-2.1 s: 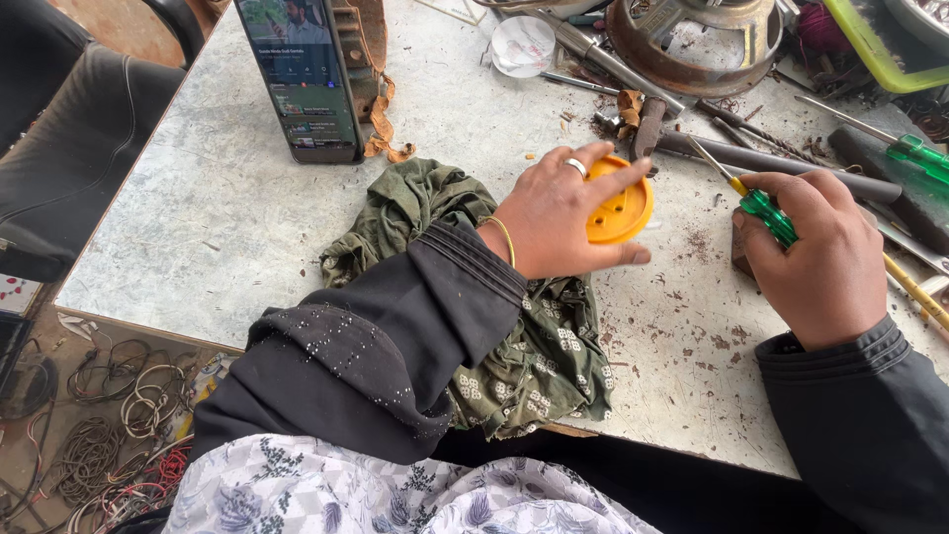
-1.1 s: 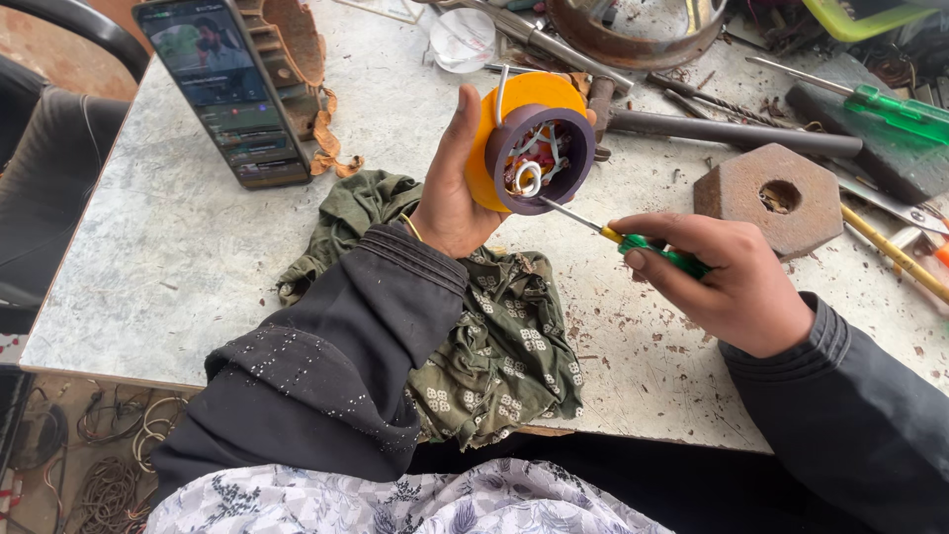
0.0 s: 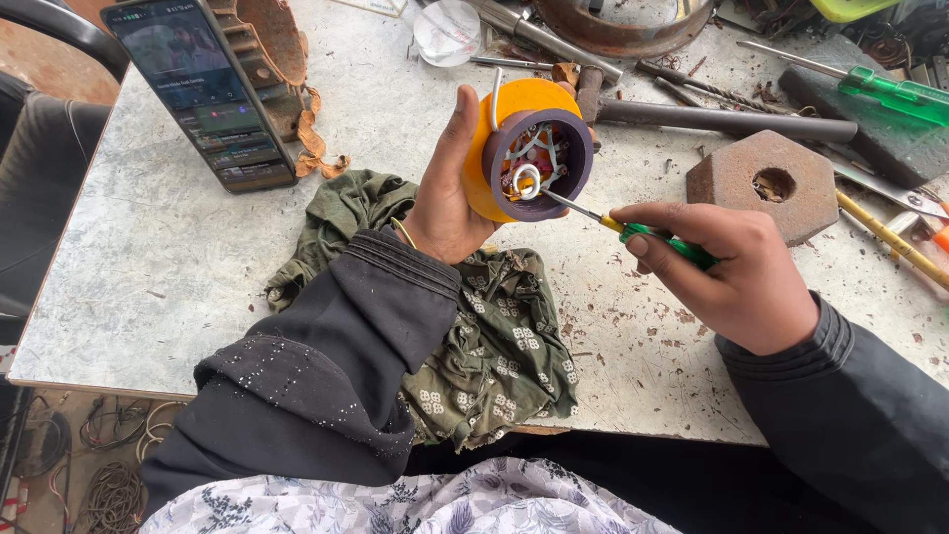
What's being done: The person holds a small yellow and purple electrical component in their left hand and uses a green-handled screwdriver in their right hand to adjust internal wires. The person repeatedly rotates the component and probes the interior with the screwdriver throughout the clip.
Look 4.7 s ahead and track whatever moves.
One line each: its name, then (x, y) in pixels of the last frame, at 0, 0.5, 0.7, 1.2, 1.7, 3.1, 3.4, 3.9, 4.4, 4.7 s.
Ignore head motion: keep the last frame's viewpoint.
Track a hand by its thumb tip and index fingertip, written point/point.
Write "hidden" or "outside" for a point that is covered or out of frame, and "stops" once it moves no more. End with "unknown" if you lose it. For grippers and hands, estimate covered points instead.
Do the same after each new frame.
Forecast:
yellow and purple electrical component: (528, 153) (530, 151) (543, 151) (543, 153) (540, 152) (540, 154) (538, 158) (531, 153) (557, 186) (544, 168)
green screwdriver with yellow collar: (630, 231) (625, 235) (626, 236) (616, 233) (605, 220) (627, 227) (619, 234) (640, 240) (622, 252) (609, 255)
left hand: (458, 93)/(562, 101) (463, 100)/(550, 99) (501, 134)/(563, 86) (503, 154)/(549, 86) (503, 137)/(545, 80) (500, 137)/(548, 92) (479, 115)/(554, 105) (451, 99)/(559, 97) (491, 121)/(598, 134) (465, 103)/(582, 99)
right hand: (634, 247)/(621, 216) (642, 235)/(613, 225) (646, 233)/(612, 234) (626, 237)/(602, 229) (615, 251)/(600, 208) (620, 243)/(630, 222) (618, 252)/(616, 215) (638, 263)/(632, 228) (623, 275)/(618, 235) (607, 282)/(604, 236)

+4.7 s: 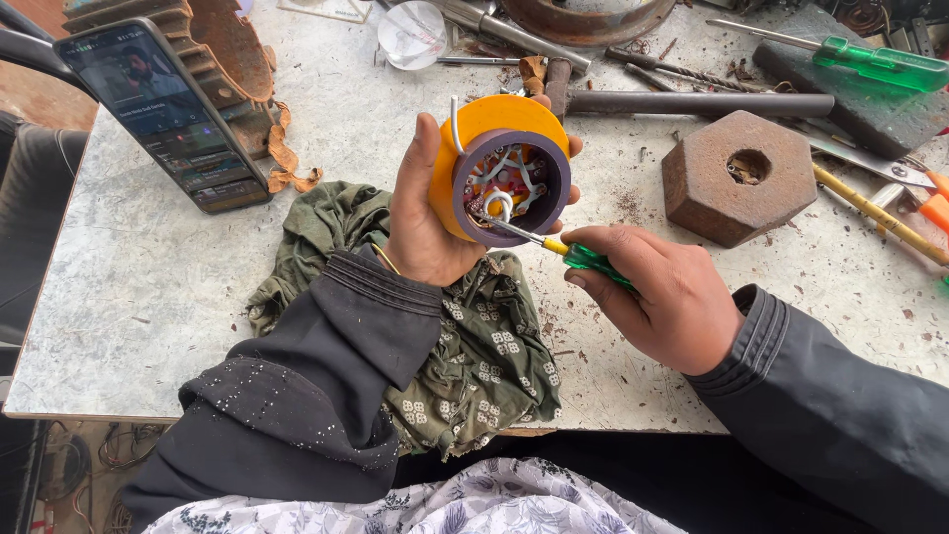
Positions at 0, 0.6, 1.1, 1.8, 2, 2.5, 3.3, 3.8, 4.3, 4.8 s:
yellow and purple electrical component: (501, 172) (502, 179) (489, 161) (498, 169) (485, 156) (493, 159) (504, 163) (504, 165) (507, 166) (486, 157)
green screwdriver with yellow collar: (575, 255) (571, 260) (607, 239) (602, 240) (603, 243) (597, 243) (608, 230) (605, 235) (610, 234) (656, 189)
left hand: (412, 113)/(537, 99) (421, 128)/(536, 110) (395, 112)/(518, 108) (419, 117)/(522, 109) (397, 112)/(508, 99) (416, 118)/(513, 97) (444, 126)/(510, 123) (460, 139)/(516, 105) (463, 171)/(510, 96) (404, 110)/(507, 105)
right hand: (575, 283)/(568, 237) (590, 287)/(548, 236) (616, 263)/(581, 211) (612, 266)/(573, 213) (608, 265)/(575, 216) (604, 267)/(570, 220) (616, 253)/(568, 211) (605, 256)/(582, 225) (596, 259)/(597, 216) (651, 199)/(645, 186)

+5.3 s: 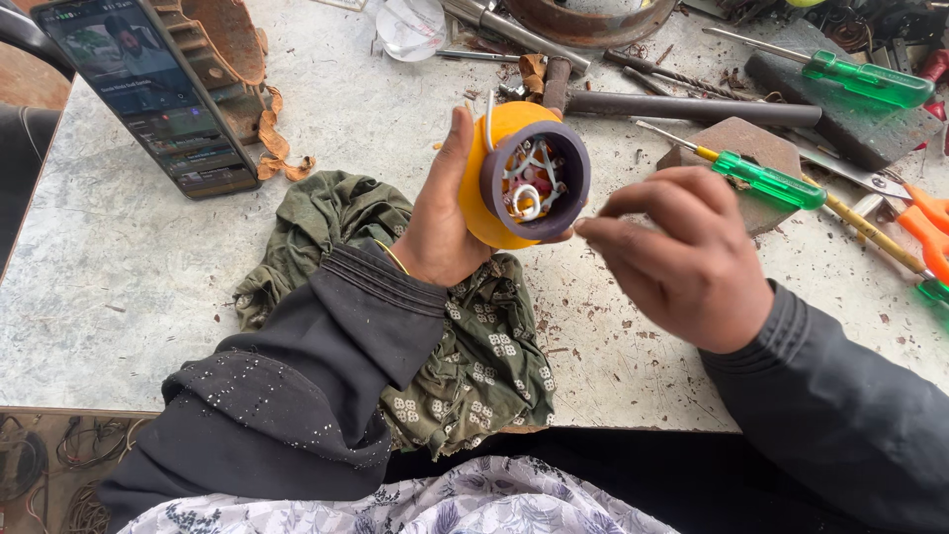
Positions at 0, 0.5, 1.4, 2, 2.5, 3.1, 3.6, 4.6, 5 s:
yellow and purple electrical component: (526, 175) (558, 212) (537, 184) (550, 190) (557, 198) (556, 201) (558, 200) (553, 198) (565, 201)
green screwdriver with yellow collar: (733, 166) (733, 166) (733, 166) (733, 166) (733, 166) (733, 166) (733, 166) (733, 166) (713, 172)
left hand: (451, 111)/(559, 123) (516, 158)/(599, 150) (487, 146)/(552, 135) (518, 160)/(564, 132) (525, 160)/(582, 150) (519, 156)/(581, 158) (521, 157)/(583, 187) (523, 163)/(579, 146) (596, 265)/(600, 160)
right hand: (600, 241)/(585, 228) (570, 235)/(584, 214) (556, 236)/(555, 214) (560, 245)/(557, 224) (563, 258)/(554, 237) (566, 261)/(558, 231) (566, 259)/(557, 236) (571, 250)/(564, 230) (668, 181)/(678, 167)

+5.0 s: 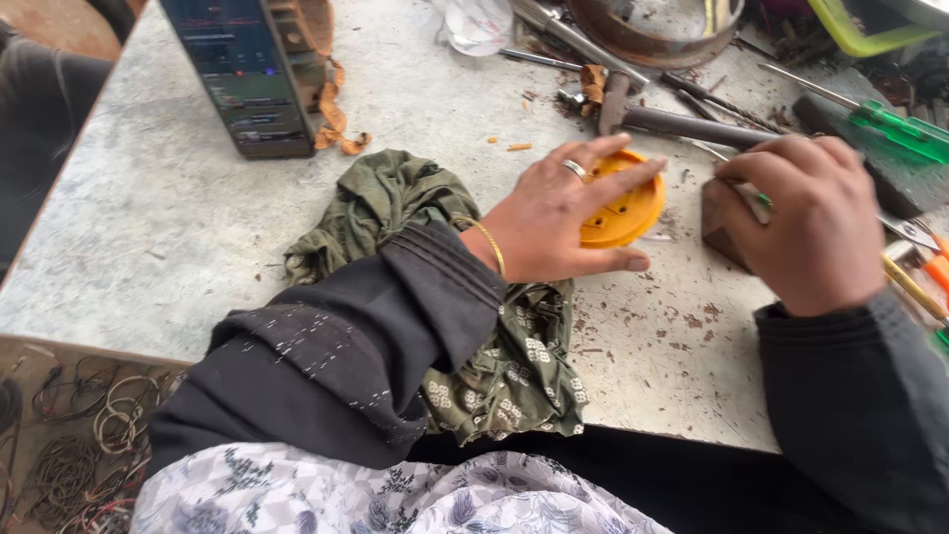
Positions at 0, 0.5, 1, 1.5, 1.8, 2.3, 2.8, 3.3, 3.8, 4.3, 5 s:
yellow and purple electrical component: (620, 202) (570, 140) (570, 145) (580, 153) (579, 153) (580, 144) (591, 182) (568, 150) (573, 159) stops
green screwdriver with yellow collar: (759, 194) (759, 189) (665, 216) (658, 212) (659, 213) (671, 210) (736, 171) (661, 216) (662, 214) (684, 205) (724, 201)
left hand: (642, 267)/(660, 167) (543, 118)/(578, 82) (515, 92)/(584, 98) (535, 93)/(596, 100) (534, 96)/(594, 97) (549, 116)/(586, 88) (611, 231)/(624, 147) (526, 93)/(580, 102) (541, 102)/(586, 120) (558, 114)/(599, 112) (566, 112)/(602, 116)
right hand: (722, 195)/(734, 184) (753, 202)/(769, 183) (668, 234)/(652, 199) (666, 230)/(640, 206) (676, 225)/(639, 205) (684, 221)/(654, 208) (724, 179)/(734, 148) (670, 228)/(642, 209) (680, 218)/(644, 204) (670, 226)/(674, 188) (691, 221)/(676, 185)

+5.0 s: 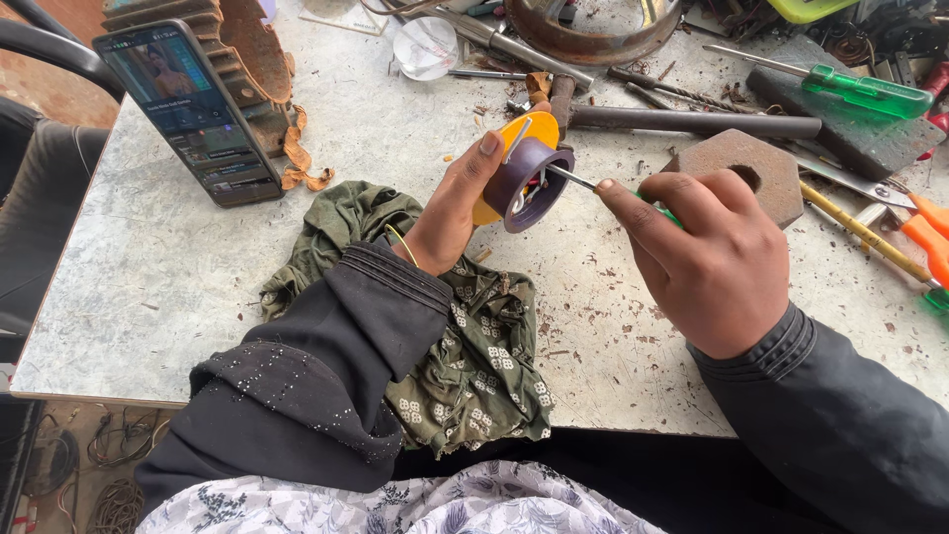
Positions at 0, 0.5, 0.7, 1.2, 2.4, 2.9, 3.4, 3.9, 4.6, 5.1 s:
yellow and purple electrical component: (522, 172) (527, 167) (534, 184) (505, 151) (535, 183) (535, 177) (525, 164) (522, 156) (526, 178) (499, 156)
green screwdriver with yellow collar: (645, 203) (664, 197) (671, 169) (659, 190) (637, 212) (630, 214) (639, 204) (673, 182) (667, 247) (620, 227)
left hand: (494, 134)/(545, 127) (498, 145)/(539, 105) (560, 227)/(562, 148) (445, 108)/(524, 106) (488, 139)/(549, 128) (499, 145)/(551, 113) (473, 129)/(538, 111) (548, 181)/(539, 106) (464, 126)/(550, 138) (439, 119)/(516, 111)
right hand: (629, 224)/(605, 191) (644, 205)/(626, 184) (687, 179)/(666, 151) (643, 204)/(645, 159) (643, 211)/(622, 186) (624, 225)/(617, 193) (626, 213)/(639, 185) (664, 195)/(675, 175) (629, 239)/(644, 198) (617, 255)/(613, 208)

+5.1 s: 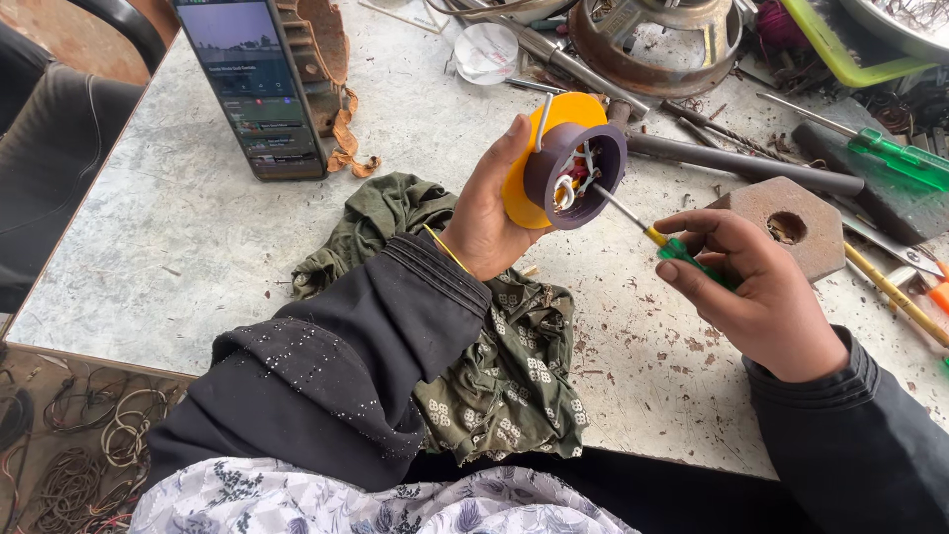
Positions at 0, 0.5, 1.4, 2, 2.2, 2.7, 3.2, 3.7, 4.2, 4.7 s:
yellow and purple electrical component: (565, 163) (583, 173) (590, 198) stops
green screwdriver with yellow collar: (670, 248) (674, 240) (683, 235) stops
left hand: (516, 118)/(585, 121) (536, 132)/(594, 134) (587, 180)/(611, 145) (576, 183)/(606, 134) (582, 190)/(613, 138) (582, 188)/(612, 134) (584, 191)/(615, 134) (585, 188)/(609, 134) stops
right hand: (665, 275)/(664, 228) (682, 256)/(660, 224) (672, 253)/(658, 222) (680, 254)/(696, 226) (670, 252)/(691, 233) (678, 240)/(689, 223) (672, 245)/(682, 228) (667, 245)/(686, 223) (671, 255)/(690, 234) (677, 249)/(697, 226)

